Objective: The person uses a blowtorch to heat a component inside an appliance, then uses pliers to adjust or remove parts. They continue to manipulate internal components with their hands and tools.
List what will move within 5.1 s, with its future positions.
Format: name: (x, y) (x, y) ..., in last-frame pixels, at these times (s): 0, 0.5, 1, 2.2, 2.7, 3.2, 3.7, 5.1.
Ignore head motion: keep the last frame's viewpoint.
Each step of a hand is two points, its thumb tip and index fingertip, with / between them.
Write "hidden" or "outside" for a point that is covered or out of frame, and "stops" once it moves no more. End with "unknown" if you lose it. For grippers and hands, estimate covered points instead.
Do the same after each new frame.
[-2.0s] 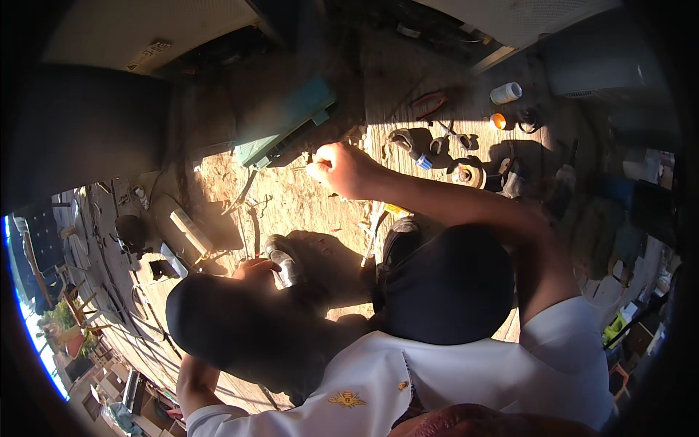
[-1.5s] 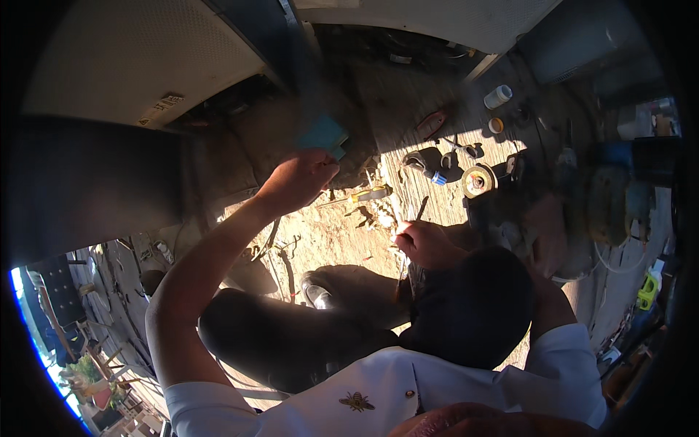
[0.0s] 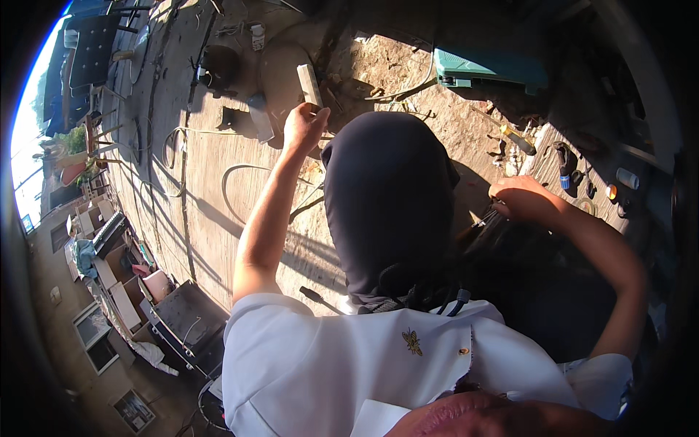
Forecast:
white power strip: (309, 86) (309, 86) (309, 86) (309, 86) (307, 93) (337, 82) (339, 83) (331, 86)
left hand: (326, 109)/(319, 115) (291, 112)/(285, 110) (289, 113)/(275, 112) (322, 110)/(316, 98) (315, 108)/(300, 105) (327, 93)/(309, 86) (328, 99)/(324, 86) (320, 102)/(319, 97)
right hand: (500, 205)/(502, 196) (512, 196)/(517, 190) (518, 204)/(521, 195) (525, 195)/(523, 187) (523, 189)/(523, 181) (523, 186)/(525, 176) (524, 191)/(523, 178) (494, 187)/(497, 181)

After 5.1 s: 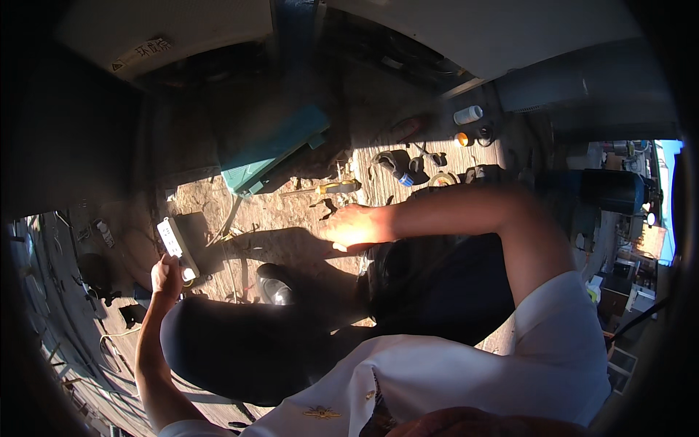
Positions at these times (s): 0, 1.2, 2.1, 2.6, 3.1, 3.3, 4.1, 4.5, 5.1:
left hand: (180, 267)/(176, 264) (183, 258)/(175, 257) (182, 261)/(177, 261) (181, 262)/(175, 262) (181, 259)/(176, 261) (181, 254)/(175, 259) (176, 254)/(172, 250) (179, 255)/(175, 252) (181, 259)/(179, 261)
right hand: (344, 244)/(345, 236) (318, 56)/(329, 62) (326, 27)/(335, 32) (307, 44)/(309, 65) (346, 48)/(312, 92) (337, 78)/(333, 110) (374, 167)/(380, 156) (353, 165)/(371, 167) (325, 31)/(339, 38)

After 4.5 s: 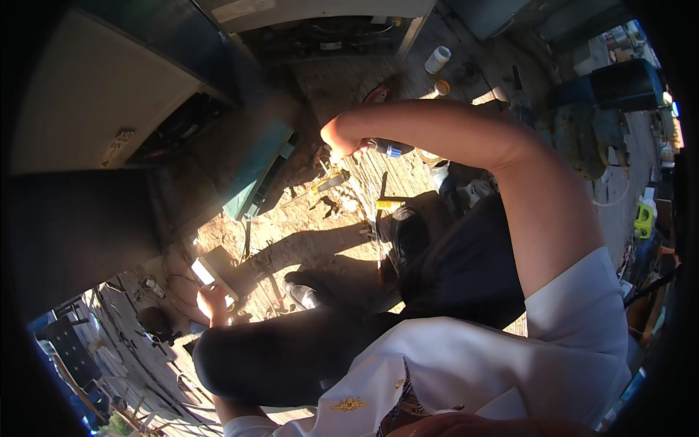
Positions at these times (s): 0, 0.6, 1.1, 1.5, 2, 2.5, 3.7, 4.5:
left hand: (218, 288)/(215, 287) (220, 291)/(221, 293) (221, 290)/(221, 292) (221, 290)/(220, 292) (219, 291)/(218, 291) (218, 290)/(218, 293) (193, 266)/(185, 258) (383, 350)/(406, 321)
right hand: (332, 159)/(351, 153) (251, 53)/(269, 52) (248, 49)/(268, 48) (248, 47)/(266, 46) (245, 47)/(261, 44) (252, 53)/(257, 55) (346, 151)/(347, 143) (355, 160)/(352, 149)

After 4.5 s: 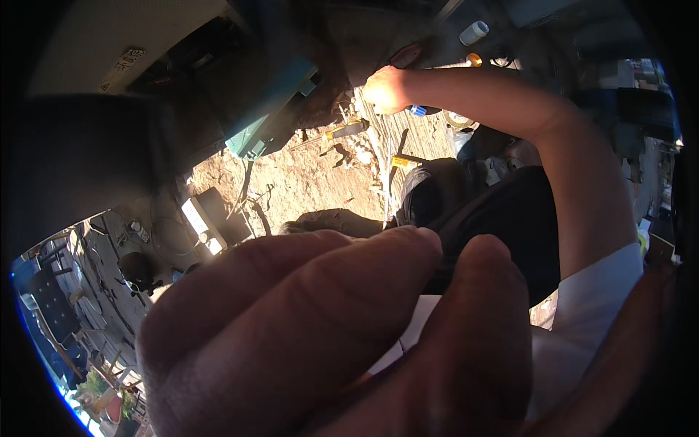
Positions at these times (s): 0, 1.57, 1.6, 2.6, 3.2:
left hand: (437, 303)/(485, 259) (340, 261)/(334, 201) (336, 259)/(328, 200) (292, 260)/(285, 194) (281, 93)/(312, 123)
right hand: (381, 110)/(380, 100) (409, 41)/(406, 37) (409, 37)/(405, 32) (403, 8)/(399, 7) (305, 155)/(309, 153)

